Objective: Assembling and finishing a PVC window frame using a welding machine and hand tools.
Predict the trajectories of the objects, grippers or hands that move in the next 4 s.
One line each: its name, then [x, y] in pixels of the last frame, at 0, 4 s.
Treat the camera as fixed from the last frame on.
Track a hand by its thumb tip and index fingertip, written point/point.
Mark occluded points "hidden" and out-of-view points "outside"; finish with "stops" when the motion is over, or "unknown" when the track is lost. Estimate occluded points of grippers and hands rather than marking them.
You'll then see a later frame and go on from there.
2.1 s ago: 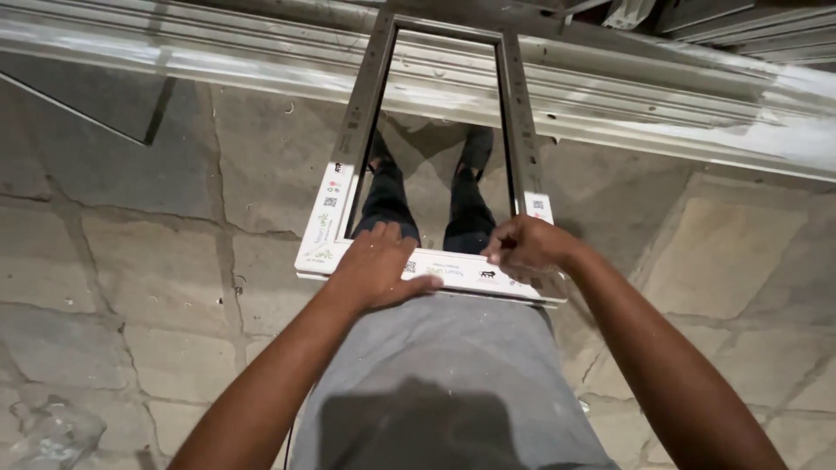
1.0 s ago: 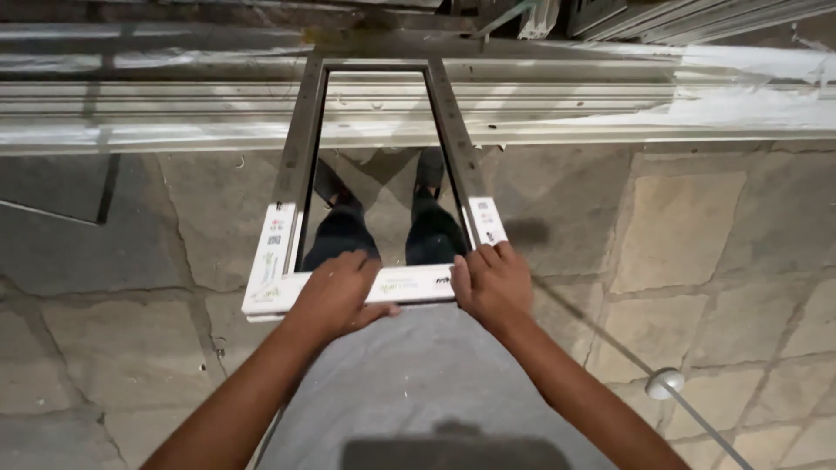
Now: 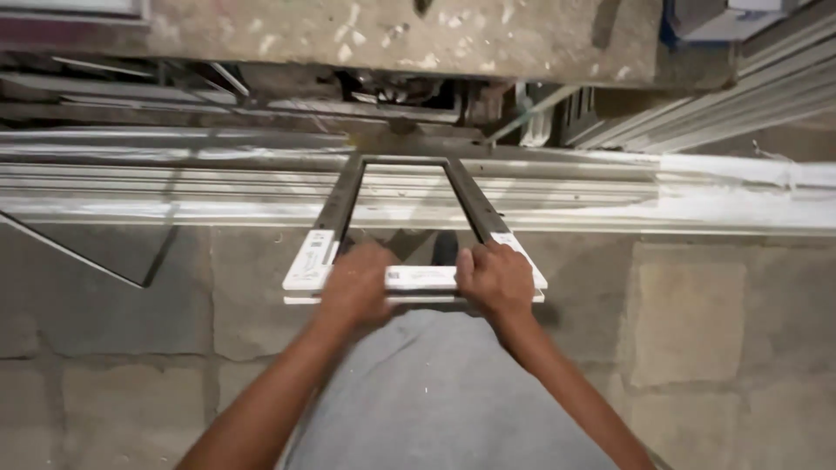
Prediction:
left hand: [409, 300]/[394, 280] outside
right hand: [462, 251]/[473, 265] outside

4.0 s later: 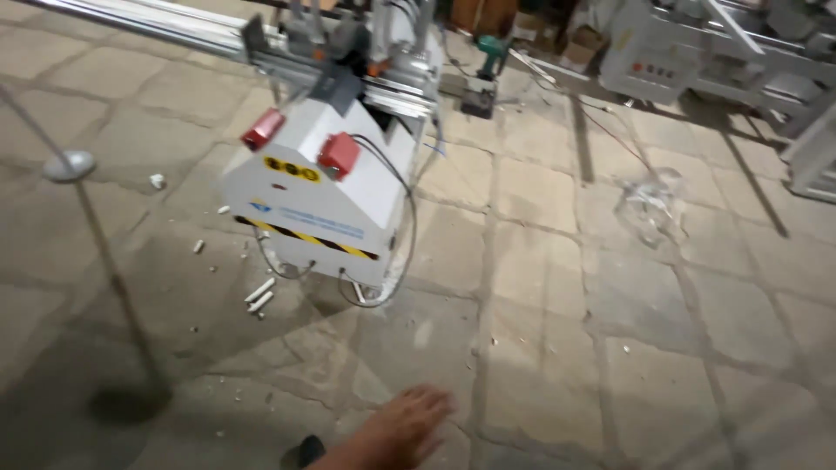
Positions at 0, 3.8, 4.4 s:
long white PVC glazing bead strip: hidden [459, 132] [377, 72]
left hand: [439, 443]/[450, 410] [381, 27]/[391, 18] [304, 33]/[308, 24]
right hand: [572, 454]/[578, 446] [533, 155]/[541, 153] [462, 124]/[467, 117]

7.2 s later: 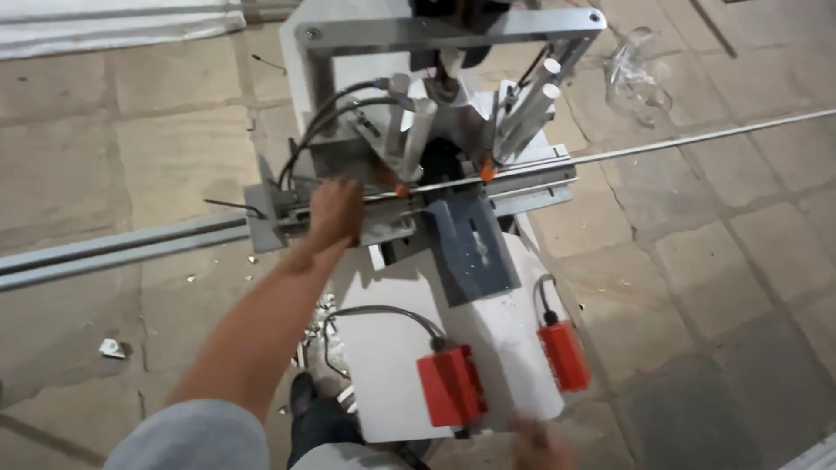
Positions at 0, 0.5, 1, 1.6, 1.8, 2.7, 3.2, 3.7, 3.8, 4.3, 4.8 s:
long white PVC glazing bead strip: [581, 159] [552, 141] [547, 142] [550, 138] [552, 137] [545, 145] [554, 145] [551, 147] [553, 147] [552, 147] [567, 130]
left hand: [357, 197]/[356, 199] [356, 205]/[359, 191] [352, 203]/[357, 193] [350, 200]/[354, 192] [349, 200]/[353, 191] [347, 200]/[351, 193] [351, 204]/[355, 194] [348, 205]/[353, 193] [348, 204]/[353, 193] [345, 207]/[350, 195] [344, 215]/[346, 193]
right hand: [544, 419]/[547, 416] [577, 361]/[599, 385] [572, 361]/[600, 384] [572, 360]/[602, 385] [572, 360]/[600, 385] [534, 378]/[557, 394] [482, 428]/[477, 428] [482, 427]/[453, 440] [482, 426]/[453, 440] [473, 429]/[464, 437] [398, 193]/[413, 171]

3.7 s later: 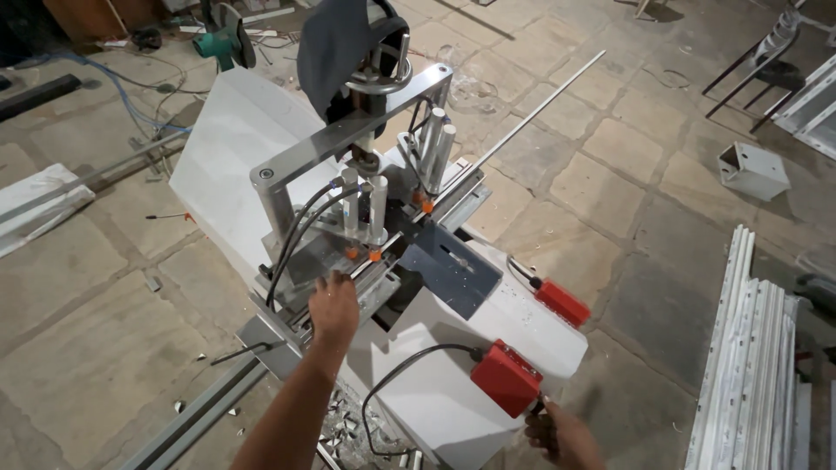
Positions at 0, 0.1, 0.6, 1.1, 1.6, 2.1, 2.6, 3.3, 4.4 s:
long white PVC glazing bead strip: [473, 168] [475, 168] [473, 168] [479, 153] [492, 138] [480, 139] [480, 127] [481, 123] [468, 132]
left hand: [346, 293]/[343, 281] [346, 293]/[344, 281] [343, 297]/[341, 285] [350, 302]/[340, 285] [342, 288]/[339, 279] [352, 282]/[344, 268] [354, 281]/[346, 266] stops
right hand: [547, 397]/[534, 423] [546, 397]/[534, 424] [542, 404]/[539, 416] [383, 260]/[385, 238] [376, 239]/[379, 230] [386, 234]/[377, 228] [386, 231]/[379, 224] [381, 245]/[373, 227] [381, 239]/[373, 228]

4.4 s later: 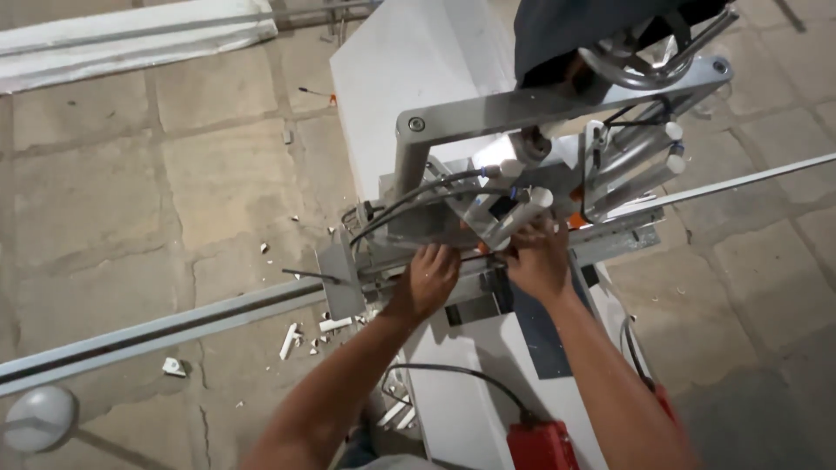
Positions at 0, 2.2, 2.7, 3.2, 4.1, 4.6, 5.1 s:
short white PVC glazing bead piece: [444, 261] outside outside outside outside outside outside
right hand: [500, 252]/[499, 236] outside outside outside outside outside outside

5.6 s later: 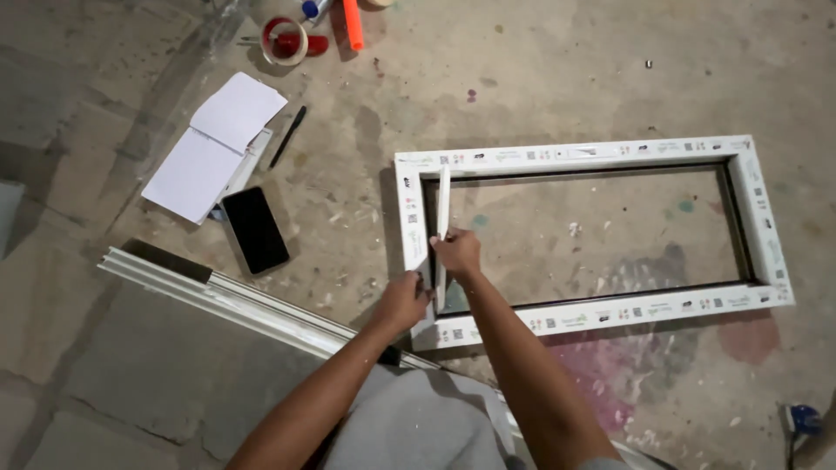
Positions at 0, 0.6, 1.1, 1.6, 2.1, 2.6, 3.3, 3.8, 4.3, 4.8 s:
white PVC window frame: [588, 239] [575, 236] [574, 230] [575, 232] [577, 231] [575, 229] [576, 222] [566, 213] [571, 211] [561, 214]
short white PVC glazing bead piece: [441, 239] [435, 247] [430, 246] [427, 252] [430, 249] [429, 249] [431, 241] [428, 238] [428, 238] [428, 246]
left hand: [432, 290]/[418, 288] [429, 284]/[425, 279] [428, 285]/[417, 268] [434, 264]/[397, 243] [432, 196]/[392, 181] [435, 202]/[393, 180] [432, 225]/[393, 193] [433, 222]/[393, 193] [427, 217]/[391, 193] [434, 259]/[398, 222]
right hand: [433, 238]/[439, 239] [428, 251]/[433, 233] [423, 256]/[429, 239] [426, 258]/[426, 246] [427, 262]/[434, 246] [434, 309]/[437, 306] [439, 315]/[447, 299] [407, 342]/[409, 321] [406, 310]/[395, 296] [402, 213]/[400, 202]

